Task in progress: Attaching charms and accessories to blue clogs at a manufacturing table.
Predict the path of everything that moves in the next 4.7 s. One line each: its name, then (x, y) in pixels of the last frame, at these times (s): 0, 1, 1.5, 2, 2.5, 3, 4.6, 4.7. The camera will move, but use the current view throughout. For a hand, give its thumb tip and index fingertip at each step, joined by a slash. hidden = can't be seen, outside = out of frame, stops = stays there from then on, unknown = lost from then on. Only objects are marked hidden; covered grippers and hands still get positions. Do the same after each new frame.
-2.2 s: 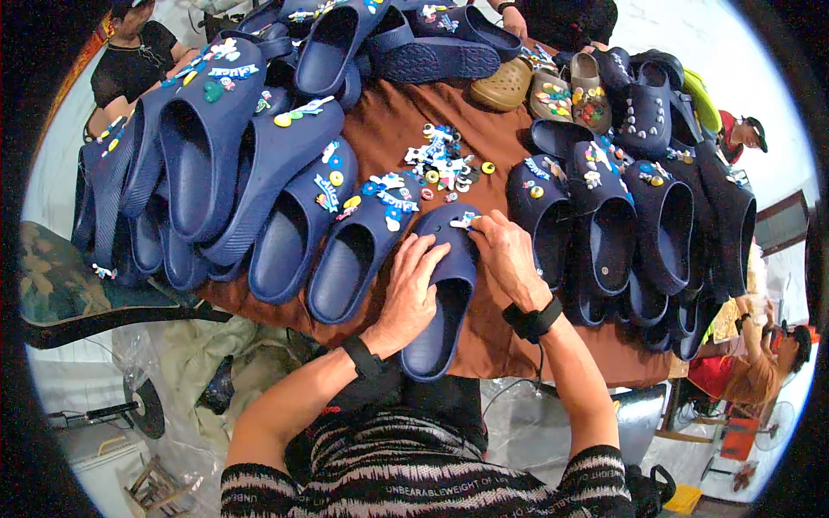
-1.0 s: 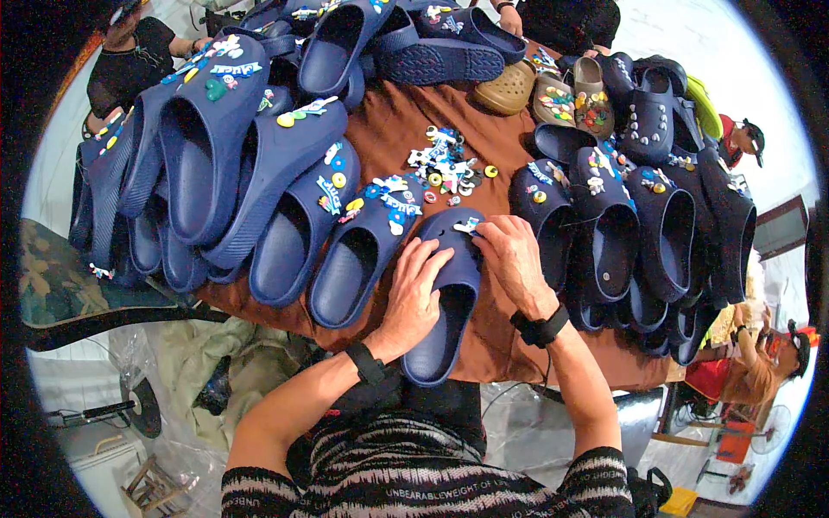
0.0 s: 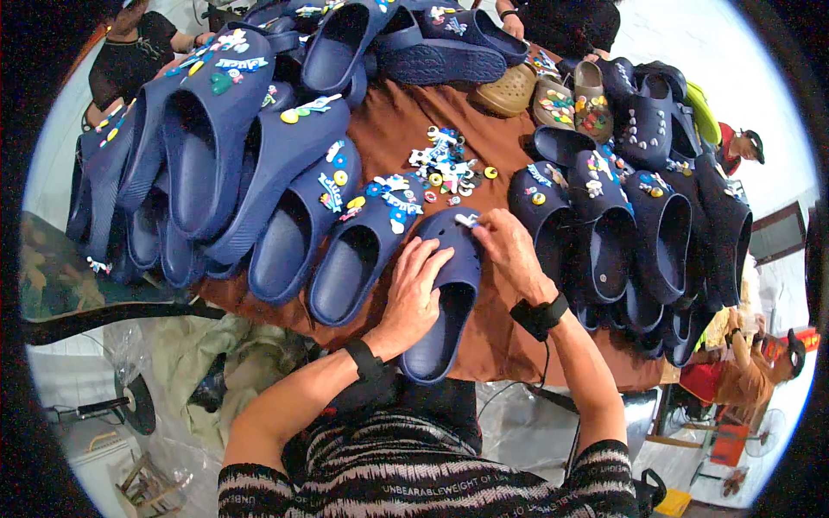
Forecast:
navy blue clog: (440, 294) (446, 295) (458, 290) (452, 297) (440, 293) stops
left hand: (427, 289)/(449, 250) (446, 284)/(459, 248) (456, 278)/(466, 243) (452, 279)/(465, 252) (426, 289)/(446, 252) stops
right hand: (476, 231)/(483, 226) (495, 228)/(490, 231) (500, 224)/(494, 221) (502, 235)/(496, 230) (476, 241)/(479, 219) (477, 234)/(466, 218) (490, 181)/(497, 176) (490, 186)/(498, 183)

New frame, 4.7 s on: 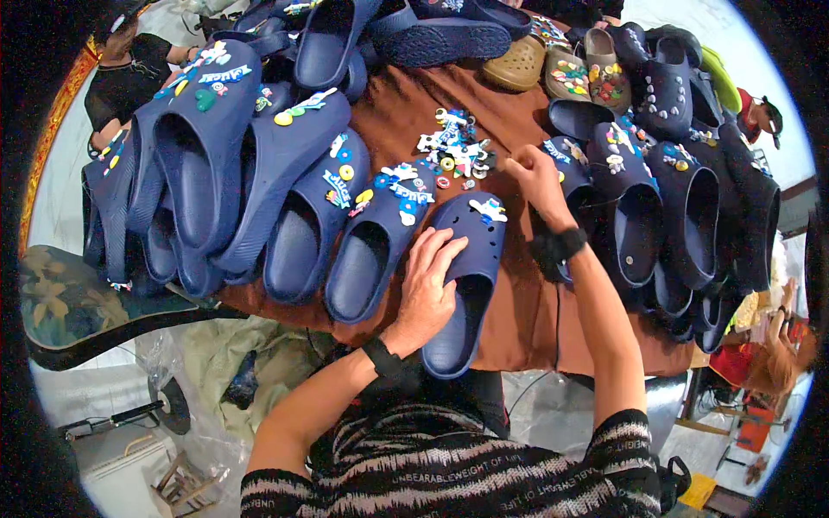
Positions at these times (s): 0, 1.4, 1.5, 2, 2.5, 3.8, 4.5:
right hand: (508, 165)/(516, 163) (500, 242)/(503, 233) (501, 245)/(503, 236) (501, 255)/(499, 242) (498, 254)/(496, 244) (498, 253)/(498, 244) (502, 244)/(498, 238)

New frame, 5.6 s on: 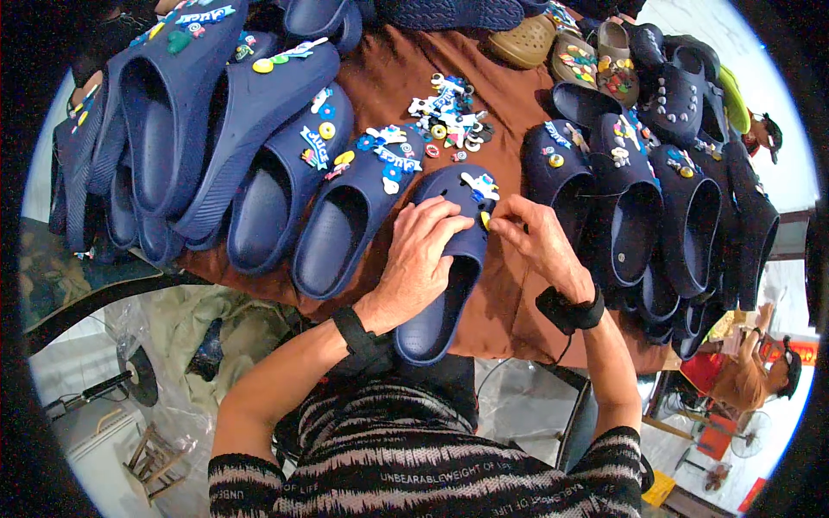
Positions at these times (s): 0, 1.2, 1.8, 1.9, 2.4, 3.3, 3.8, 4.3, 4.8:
small blue and white round charm: hidden hidden hidden hidden hidden hidden hidden (486, 123) (500, 193)
right hand: (491, 226)/(498, 219) (477, 219)/(501, 252) (481, 213)/(489, 223) (480, 215)/(489, 223) (482, 212)/(488, 229) (480, 199)/(482, 183) (499, 140)/(500, 140) (493, 133)/(495, 122) (502, 201)/(504, 193)

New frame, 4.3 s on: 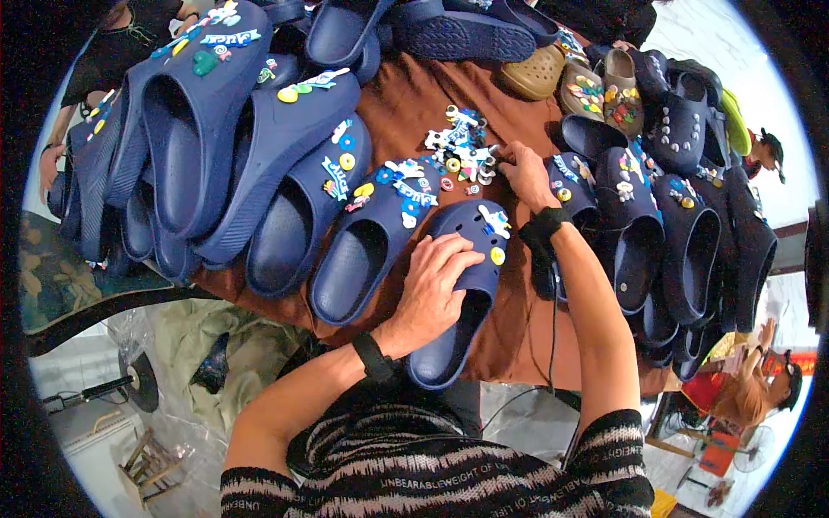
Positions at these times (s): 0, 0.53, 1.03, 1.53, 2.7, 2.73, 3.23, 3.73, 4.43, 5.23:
small blue and white round charm: (496, 155) (509, 228) (494, 236) (490, 242) (490, 240) stops
left hand: (454, 290)/(478, 258) (448, 285)/(475, 257) (448, 284)/(474, 255) (450, 285)/(474, 256) (451, 285)/(474, 257) (452, 285)/(474, 257) (478, 286)/(476, 256) stops
right hand: (502, 164)/(505, 154) (511, 234)/(513, 226) (501, 245)/(500, 238) (507, 251)/(493, 242) (510, 248)/(498, 240) (512, 246)/(501, 238) (479, 188)/(475, 179) (483, 187)/(485, 177) (471, 214)/(478, 210) (471, 216)/(475, 191)

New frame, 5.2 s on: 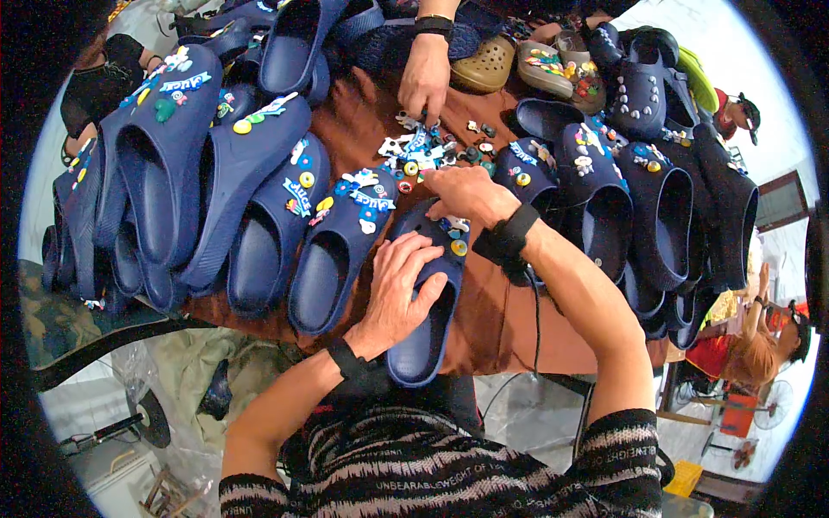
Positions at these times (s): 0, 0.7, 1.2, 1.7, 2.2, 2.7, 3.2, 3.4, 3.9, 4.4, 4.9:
right hand: (435, 215)/(437, 190) (436, 211)/(443, 204) (422, 215)/(420, 200) (431, 211)/(434, 193) (439, 217)/(441, 205) (443, 220)/(441, 206) (438, 219)/(453, 203) (432, 219)/(450, 204) (430, 222)/(442, 206) (427, 227)/(435, 199) (426, 227)/(436, 206)

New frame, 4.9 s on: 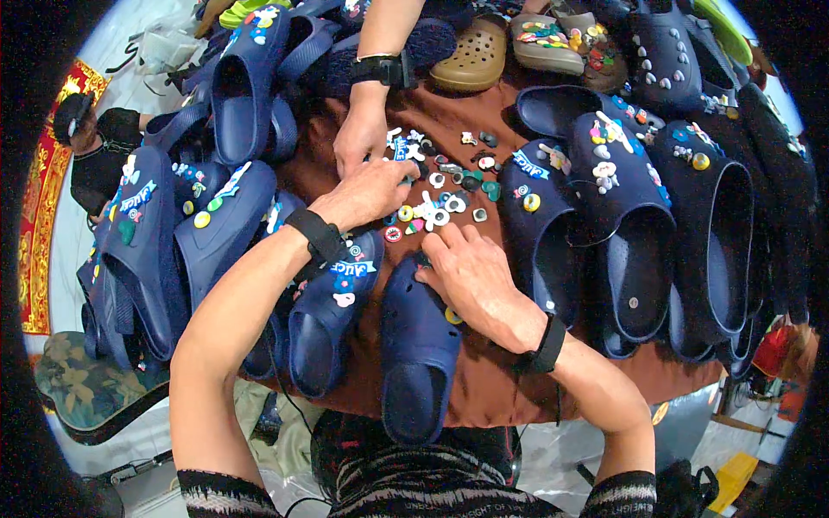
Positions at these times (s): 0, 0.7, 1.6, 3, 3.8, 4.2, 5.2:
blue flower charm: hidden hidden (399, 135) (383, 150) (399, 154) (389, 133) hidden
left hand: (403, 186)/(418, 174) (439, 202)/(449, 188) (409, 147)/(404, 142) (383, 135)/(379, 130) (396, 142)/(400, 142) (385, 116)/(381, 112) (382, 201)/(379, 198)
right hand: (423, 277)/(432, 251) (425, 277)/(435, 252) (424, 274)/(433, 249) (442, 266)/(450, 257) (463, 221)/(452, 215) (459, 225)/(448, 222) (466, 181)/(460, 156)

